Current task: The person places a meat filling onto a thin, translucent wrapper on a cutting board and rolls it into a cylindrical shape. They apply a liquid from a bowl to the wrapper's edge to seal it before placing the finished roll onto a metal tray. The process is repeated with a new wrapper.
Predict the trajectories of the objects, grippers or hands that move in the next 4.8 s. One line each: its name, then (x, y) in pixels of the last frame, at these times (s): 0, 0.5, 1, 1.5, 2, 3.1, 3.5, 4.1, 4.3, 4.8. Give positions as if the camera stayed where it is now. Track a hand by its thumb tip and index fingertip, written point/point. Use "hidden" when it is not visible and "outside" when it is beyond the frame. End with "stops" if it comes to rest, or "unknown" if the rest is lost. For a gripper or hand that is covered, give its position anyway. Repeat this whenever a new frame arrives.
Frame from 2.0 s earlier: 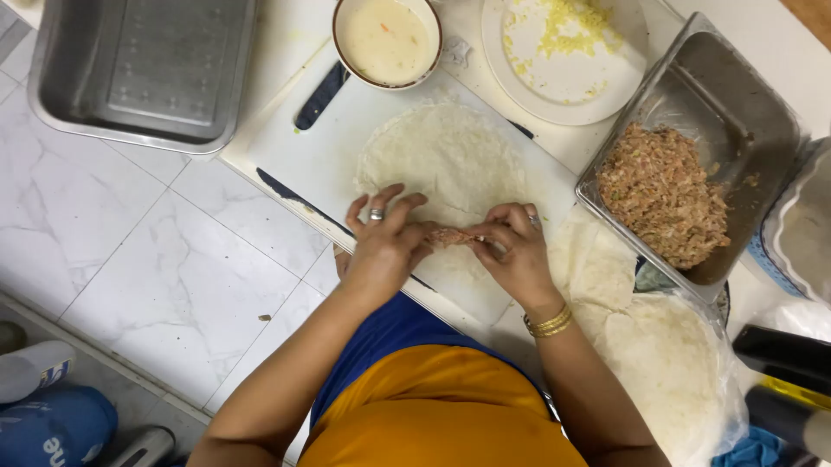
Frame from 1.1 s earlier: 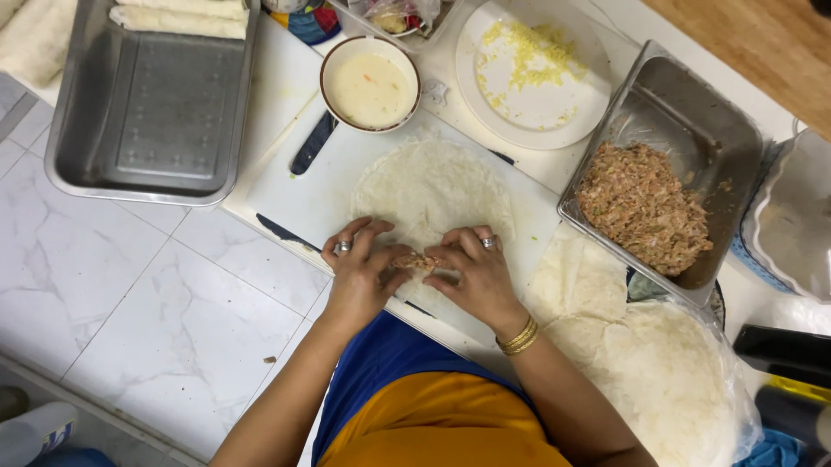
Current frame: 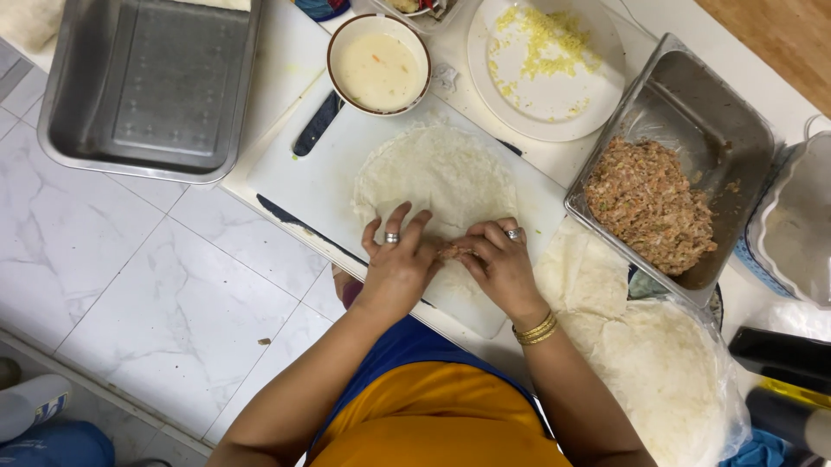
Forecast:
left hand: (440, 261)/(437, 247) (429, 272)/(426, 245) (433, 289)/(429, 277) (436, 276)/(431, 282) (429, 285)/(421, 263) (423, 235)/(422, 238) (425, 248)/(423, 243) (414, 260)/(419, 246) (414, 260)/(421, 247) (421, 263)/(430, 248)
right hand: (459, 255)/(454, 244) (479, 259)/(478, 240) (475, 259)/(476, 239) (485, 265)/(489, 247) (478, 267)/(474, 262) (447, 248)/(440, 235) (453, 254)/(449, 236) (449, 269)/(441, 246) (445, 263)/(434, 245) (463, 265)/(456, 247)

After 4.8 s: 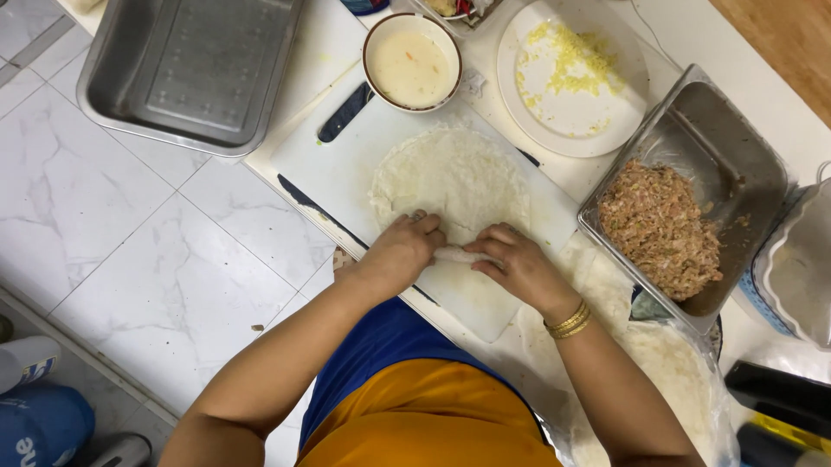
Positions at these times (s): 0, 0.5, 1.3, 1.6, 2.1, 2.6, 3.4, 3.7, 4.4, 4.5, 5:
thin round spring roll wrapper: (451, 201) (452, 201) (451, 200) (451, 199) (450, 197) (451, 195) (451, 191) (452, 190) (453, 186) stops
left hand: (431, 262)/(441, 248) (432, 263)/(442, 248) (432, 261)/(436, 248) (428, 248)/(426, 243) (426, 247)/(420, 244) (417, 241)/(414, 233) (419, 240)/(424, 225) (414, 237)/(421, 225) (415, 207)/(412, 210) (420, 195)/(424, 193) (481, 221)/(488, 222)
right hand: (472, 268)/(467, 250) (482, 271)/(479, 252) (470, 267)/(471, 253) (472, 263)/(471, 248) (479, 255)/(479, 248) (481, 259)/(481, 249) (487, 238)/(484, 236) (482, 247)/(484, 233) (490, 234)/(487, 223) (489, 230)/(487, 219) (533, 226)/(538, 209)

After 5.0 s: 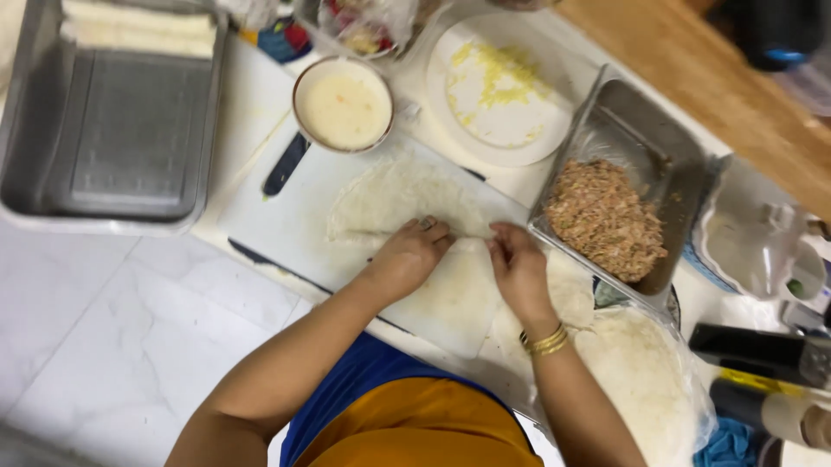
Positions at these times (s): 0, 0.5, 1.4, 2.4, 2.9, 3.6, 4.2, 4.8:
left hand: (441, 248)/(448, 247) (441, 242)/(454, 240) (448, 249)/(463, 246) (443, 252)/(450, 239) (347, 265)/(355, 249) (394, 254)/(390, 252) (382, 251)/(384, 244) (382, 248)/(383, 241)
right hand: (491, 243)/(492, 226) (479, 239)/(490, 244) (473, 246)/(494, 228) (460, 270)/(461, 235) (472, 274)/(461, 240) (475, 276)/(463, 240) (475, 269)/(457, 239) (468, 253)/(459, 237)

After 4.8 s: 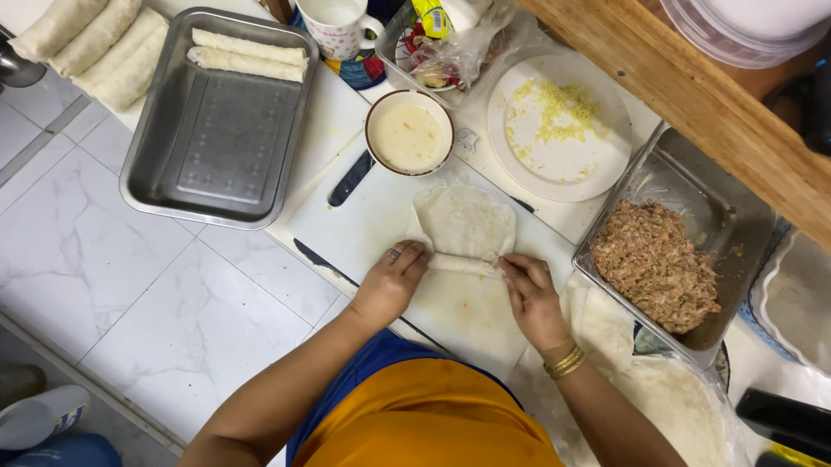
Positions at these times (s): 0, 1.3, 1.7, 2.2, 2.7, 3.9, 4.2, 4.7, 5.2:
thin round spring roll wrapper: (464, 232) (466, 227) (466, 225) (461, 226) (461, 225) (436, 226) (437, 224) (438, 226) (447, 227)
left hand: (427, 260)/(428, 254) (431, 243)/(435, 247) (435, 241)/(438, 241) (438, 277)/(438, 243) (458, 283)/(450, 241) (466, 277)/(466, 240) (466, 280)/(467, 244) (461, 280)/(463, 252) (459, 284)/(465, 258)
right hand: (506, 276)/(500, 259) (504, 263)/(502, 250) (502, 254)/(495, 249) (500, 262)/(491, 251) (500, 262)/(491, 247) (446, 207)/(421, 212) (444, 202)/(421, 197) (431, 212)/(440, 209) (433, 221)/(418, 206)

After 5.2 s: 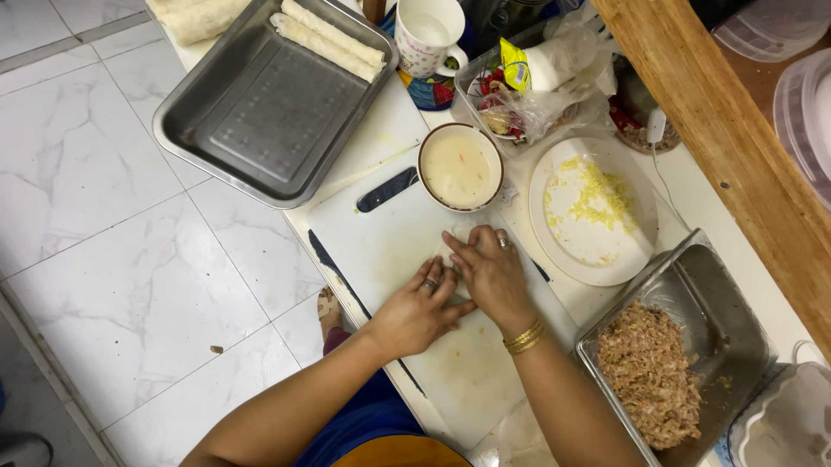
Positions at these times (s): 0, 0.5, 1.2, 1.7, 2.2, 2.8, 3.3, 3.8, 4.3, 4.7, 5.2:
left hand: (459, 328)/(473, 304) (452, 300)/(453, 279) (436, 299)/(445, 269) (436, 297)/(443, 267) (431, 293)/(443, 267) (432, 297)/(445, 268) (432, 295)/(448, 267) (433, 287)/(443, 268) (431, 283)/(446, 267) (440, 280)/(448, 276) (443, 287)/(453, 279)
right hand: (453, 257)/(443, 238) (459, 267)/(446, 238) (478, 205)/(474, 180) (450, 260)/(445, 225) (435, 183)/(442, 179) (495, 226)/(482, 202) (492, 237)/(502, 209) (488, 245)/(483, 214) (501, 262)/(510, 233) (478, 199)/(462, 178) (521, 294)/(523, 264)

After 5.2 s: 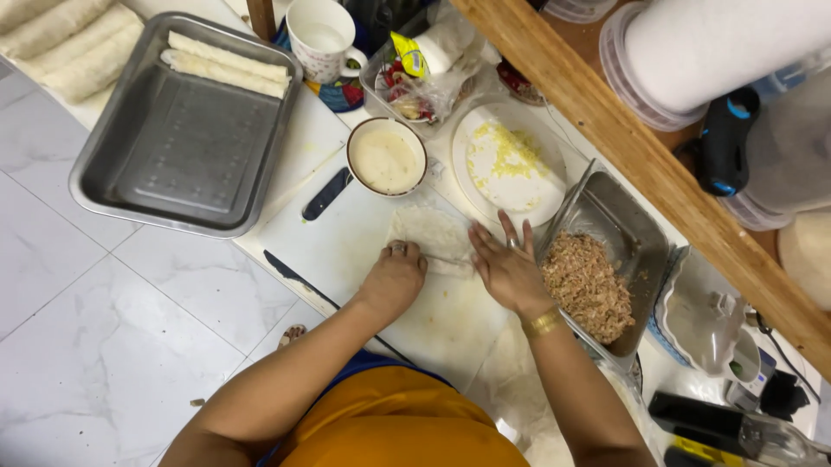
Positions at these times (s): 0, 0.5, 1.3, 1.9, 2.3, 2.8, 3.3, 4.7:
left hand: (408, 271)/(414, 261) (408, 278)/(417, 261) (400, 267)/(407, 261) (397, 266)/(405, 264) (399, 266)/(407, 263) (400, 264)/(407, 261) (462, 260)/(459, 259) (398, 258)/(404, 257)
right hand: (474, 257)/(469, 231) (479, 265)/(474, 240) (461, 255)/(449, 231) (486, 270)/(487, 261) (475, 265)/(463, 259) (483, 259)/(485, 255) (479, 256)/(480, 253) (462, 280)/(461, 265)

